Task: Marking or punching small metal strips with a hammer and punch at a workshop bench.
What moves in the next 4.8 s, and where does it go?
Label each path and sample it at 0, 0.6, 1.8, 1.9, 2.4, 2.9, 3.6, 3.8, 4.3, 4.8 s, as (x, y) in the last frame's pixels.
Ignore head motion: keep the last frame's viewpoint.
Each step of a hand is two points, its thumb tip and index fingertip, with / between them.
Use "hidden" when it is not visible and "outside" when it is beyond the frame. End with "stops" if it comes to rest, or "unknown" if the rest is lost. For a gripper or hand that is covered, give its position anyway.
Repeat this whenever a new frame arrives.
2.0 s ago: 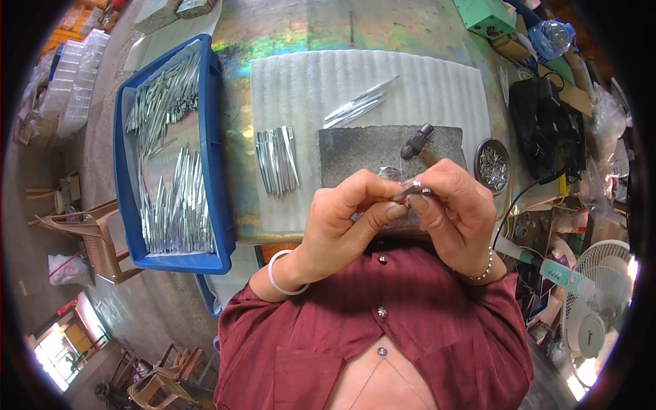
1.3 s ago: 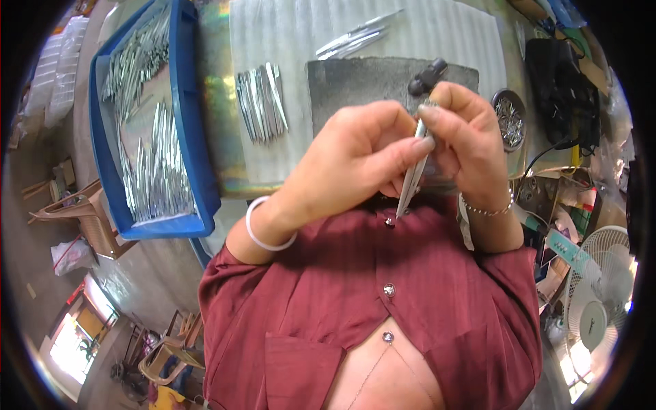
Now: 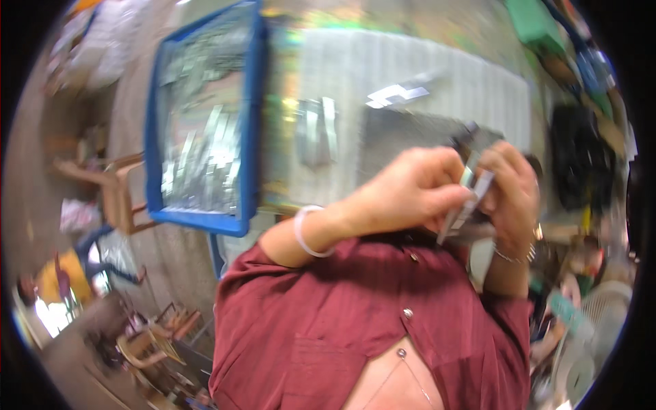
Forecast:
slim silver metal strip: (457, 200) (420, 145) (433, 217) (434, 215) (437, 207) (433, 219) (442, 221) (442, 219) (435, 221) (432, 222)
thin pointed silver metal strip: (473, 202) hidden (513, 119) stops
left hand: (471, 196)/(463, 195) (429, 152)/(423, 139) (430, 225)/(428, 222) (432, 224)/(431, 220) (434, 212)/(447, 200) (432, 228)/(440, 216) (439, 230)/(448, 219) (440, 227)/(449, 217) (438, 236)/(428, 224) (435, 235)/(426, 226)
right hand: (502, 155)/(498, 164) (532, 112)/(532, 99) (436, 197)/(432, 193) (436, 195)/(433, 191) (440, 185)/(435, 180) (439, 195)/(433, 188) (445, 198)/(438, 192) (445, 198)/(439, 190) (447, 193)/(432, 189) (442, 195)/(430, 192)

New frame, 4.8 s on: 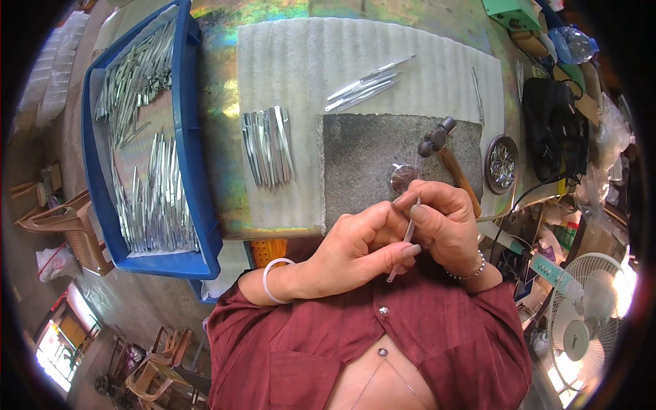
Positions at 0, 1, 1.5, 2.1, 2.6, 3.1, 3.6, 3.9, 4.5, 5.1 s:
ball-peen hammer with wooden handle: (450, 162) (450, 162) (447, 158) (448, 162) (455, 164) (458, 160) (458, 160) (487, 176) (511, 156) (513, 156)
slim silver metal strip: (407, 239) (289, 210) (283, 139) hidden hidden hidden hidden hidden hidden hidden
slim silver metal strip: (375, 74) (375, 74) (375, 74) (375, 74) (375, 74) (375, 74) (375, 74) (375, 74) (363, 33) (346, 188)
left hand: (412, 250)/(400, 241) (271, 199)/(283, 185) (282, 126)/(268, 113) (379, 60)/(367, 48) (301, 99)/(290, 96) (296, 129)/(283, 123) (292, 139)/(284, 129) (361, 76)/(357, 64) (355, 50)/(345, 47) (354, 194)/(359, 190)
right hand: (414, 209)/(400, 206) (373, 236)/(365, 214) (460, 187)/(463, 170) (462, 189)/(464, 159) (468, 189)/(469, 157) (470, 187)/(470, 154) (473, 185)/(473, 155) (477, 192)/(480, 175) (505, 165)/(510, 159) (508, 163)/(508, 165)

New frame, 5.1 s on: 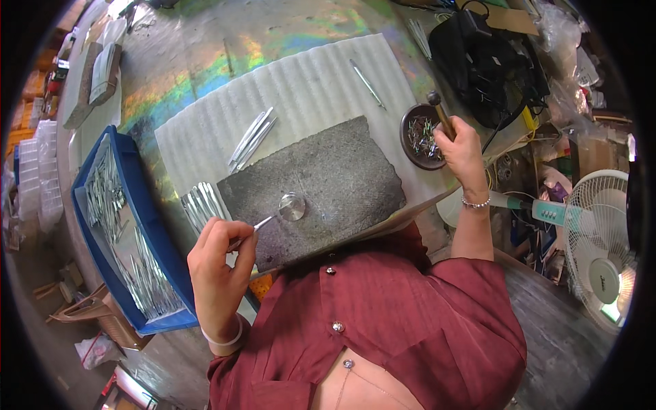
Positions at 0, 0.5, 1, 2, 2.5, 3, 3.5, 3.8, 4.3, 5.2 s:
ball-peen hammer with wooden handle: (444, 120) (449, 118) (454, 118) (289, 220) (298, 217) (280, 216) (323, 191) (324, 192) (322, 192) (240, 286)
slim silver metal strip: (246, 234) (251, 230) (228, 232) (260, 220) (258, 227) (233, 219) (260, 218) (265, 221) (263, 219) (316, 224)
left hand: (250, 237)/(245, 235) (270, 225)/(268, 216) (260, 232)/(262, 222) (273, 230)/(283, 221) (280, 234)/(284, 228) (265, 222)/(263, 215) (288, 214)/(287, 212) (289, 215)/(288, 213) (289, 215)/(286, 212) (304, 227)/(304, 217)
right hand: (439, 131)/(442, 132) (439, 130)/(437, 120) (444, 126)/(444, 129) (317, 241)/(309, 228) (315, 236)/(312, 222) (309, 218)/(294, 189) (334, 207)/(331, 187) (333, 206)/(331, 189) (333, 208)/(331, 190) (317, 261)/(299, 247)

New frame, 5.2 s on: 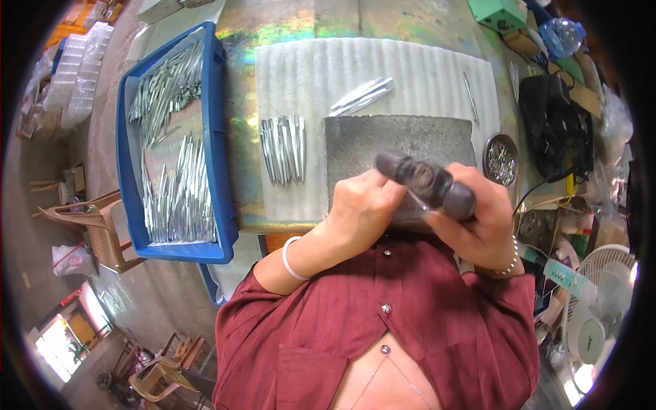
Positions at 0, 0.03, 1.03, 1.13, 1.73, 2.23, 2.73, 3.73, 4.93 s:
ball-peen hammer with wooden handle: (443, 197) (447, 191) (509, 246) (586, 337) (447, 153) (437, 150) stops
thin pointed silver metal strip: (470, 97) (470, 97) (470, 97) (470, 97) (470, 97) (466, 89) (508, 125) (432, 186) (412, 217)
slim silver metal strip: (408, 193) (413, 191) (404, 182) (406, 182) (338, 134) (346, 148) (358, 152) (409, 197) (408, 216)
left hand: (395, 192)/(402, 182) (395, 191)/(402, 181) (389, 187)/(400, 181) (391, 184)/(402, 177) (355, 140)/(369, 140) (372, 162)/(369, 137) (363, 161)/(370, 145) (410, 205)/(414, 190) (422, 194)/(411, 200)
right hand: (430, 219)/(431, 198) (433, 220)/(435, 196) (484, 259)/(504, 227) (494, 301)/(506, 286) (457, 177)/(459, 144) (468, 92)/(471, 78) (513, 106)/(504, 100) (424, 196)/(433, 180) (421, 158)/(430, 174)

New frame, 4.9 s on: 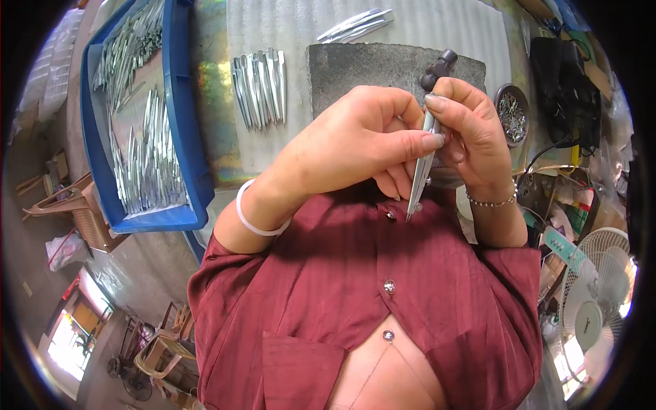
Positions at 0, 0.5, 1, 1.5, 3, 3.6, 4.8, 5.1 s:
ball-peen hammer with wooden handle: (443, 78) (443, 78) (443, 78) (443, 78) (443, 78) (443, 78) (465, 96) (480, 114)
thin pointed silver metal strip: (426, 166) (432, 180) (441, 181) (429, 171) (485, 45) stops
slim silver metal strip: (419, 164) (427, 178) (440, 177) (438, 163) (393, 165) (386, 138) hidden hidden
left hand: (440, 138)/(423, 144) (449, 152)/(436, 158) (468, 145)/(452, 162) (461, 146)/(445, 146) (391, 174)/(391, 169) (358, 155)/(363, 140) (257, 64)/(243, 48) (351, 11)/outside
right hand: (435, 94)/(446, 115) (453, 109)/(455, 129) (471, 116)/(472, 138) (480, 105)/(476, 123) (394, 138)/(393, 140) (397, 128)/(393, 127) (477, 116)/(476, 88) (465, 123)/(461, 111)

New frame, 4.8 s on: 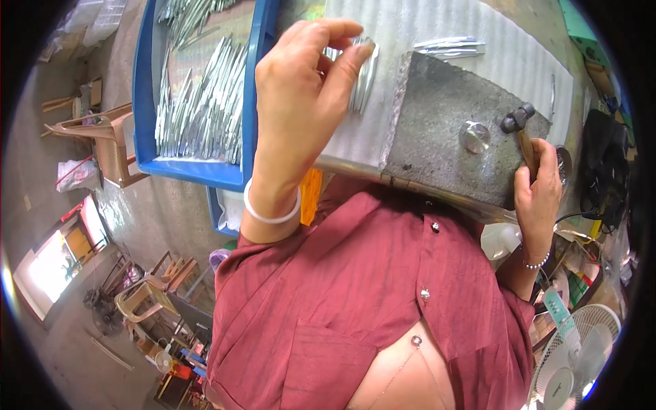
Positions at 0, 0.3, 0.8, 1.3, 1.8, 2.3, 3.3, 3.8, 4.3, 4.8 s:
ball-peen hammer with wooden handle: (525, 145) (530, 164) (525, 166) (567, 180) (562, 165) (555, 155) (528, 177) (521, 166) (519, 166) (513, 162)
slim silver metal strip: hidden hidden (442, 44) (446, 34) (404, 119) (372, 99) (454, 126) (453, 123) (437, 134) (421, 106)
left hand: (362, 50)/(353, 30) (458, 35)/(456, 21) (446, 42)/(434, 34) (449, 50)/(451, 23) (413, 121)/(414, 107) (393, 111)/(399, 99) (463, 141)/(474, 143) (464, 143)/(473, 143) (469, 166)/(472, 154) (439, 123)/(443, 120)
right hand: (529, 166)/(535, 140) (517, 168)/(517, 157) (516, 169)/(514, 163) (557, 181)/(561, 177) (555, 172)/(557, 172) (551, 166)/(554, 166) (502, 190)/(507, 179) (484, 185)/(496, 172) (483, 180)/(495, 168) (483, 171)/(496, 139)

